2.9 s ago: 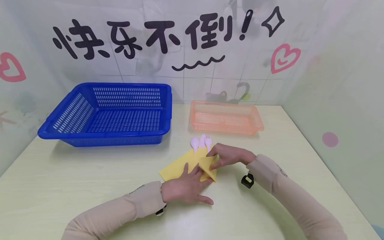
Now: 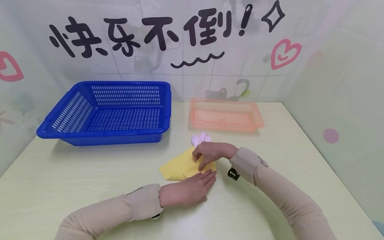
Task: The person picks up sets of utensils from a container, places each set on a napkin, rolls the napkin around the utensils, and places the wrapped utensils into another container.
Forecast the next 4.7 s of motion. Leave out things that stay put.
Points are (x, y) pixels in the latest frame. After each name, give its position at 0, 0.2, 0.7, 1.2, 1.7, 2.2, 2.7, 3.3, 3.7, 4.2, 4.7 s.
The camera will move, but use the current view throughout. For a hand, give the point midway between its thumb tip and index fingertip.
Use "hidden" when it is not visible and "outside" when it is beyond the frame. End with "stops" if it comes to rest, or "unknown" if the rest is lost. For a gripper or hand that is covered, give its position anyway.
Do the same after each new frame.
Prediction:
right hand: (193, 167) (194, 167) (195, 158) (215, 161) (218, 181) (219, 184) (219, 185) (216, 181) (213, 174) (210, 169) (212, 177)

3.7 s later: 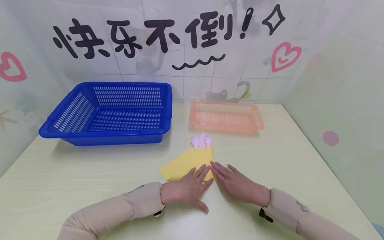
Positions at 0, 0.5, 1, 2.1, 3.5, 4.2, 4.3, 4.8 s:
right hand: (213, 175) (210, 170) (212, 178) (197, 179) (191, 177) (191, 176) (192, 177) (192, 172)

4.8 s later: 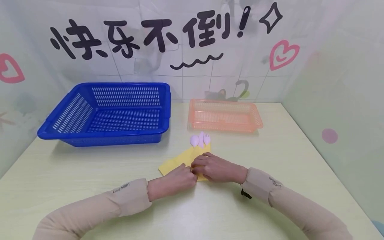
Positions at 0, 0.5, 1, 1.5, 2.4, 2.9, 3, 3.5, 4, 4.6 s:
yellow napkin: (190, 160) (190, 160) (190, 161) (190, 160) (194, 159) (197, 159) (197, 159) (201, 159) (204, 159) (205, 160)
left hand: (185, 179) (187, 178) (184, 176) (184, 173) (182, 175) (182, 174) (183, 174) (186, 171) (190, 168) (196, 170)
right hand: (191, 171) (192, 170) (192, 171) (193, 171) (194, 174) (192, 177) (193, 177) (193, 178) (195, 181) (197, 182)

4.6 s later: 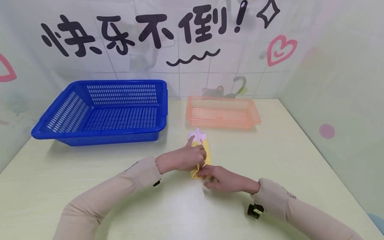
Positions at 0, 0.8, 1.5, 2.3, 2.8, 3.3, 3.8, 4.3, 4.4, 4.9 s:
left hand: (194, 168) (199, 165) (195, 163) (188, 176) (190, 176) (190, 177) (192, 176) (196, 178) stops
right hand: (195, 180) (196, 170) (195, 167) (201, 175) (205, 174) (207, 171) stops

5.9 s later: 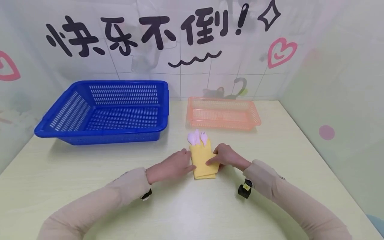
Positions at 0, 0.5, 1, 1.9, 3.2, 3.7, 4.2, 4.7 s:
yellow napkin: (204, 159) (204, 159) (204, 160) (203, 160) (203, 147) (203, 137) (199, 131) (198, 130)
pink plastic utensil set: (198, 139) (198, 139) (197, 139) (198, 138) (201, 120) (199, 109) (192, 101) (190, 99)
left hand: (187, 167) (190, 163) (192, 164) (193, 163) (195, 147) (199, 142) (196, 135) (195, 133)
right hand: (204, 164) (204, 164) (203, 165) (200, 162) (199, 152) (199, 141) (203, 136) (206, 136)

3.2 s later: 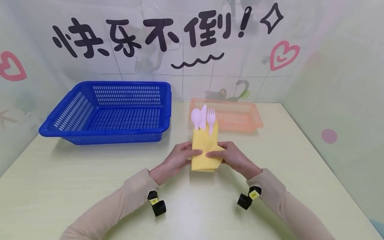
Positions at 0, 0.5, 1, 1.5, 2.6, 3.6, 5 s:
yellow napkin: (205, 148) (205, 139) (201, 132) (200, 131) (201, 135) (197, 129) (197, 131)
pink plastic utensil set: (203, 121) (201, 110) (194, 102) (193, 100) (197, 104) (190, 101) (193, 100)
left hand: (197, 148) (201, 144) (198, 136) (197, 134) (196, 139) (196, 134) (194, 135)
right hand: (201, 153) (201, 142) (205, 137) (208, 137) (208, 131) (201, 130) (199, 134)

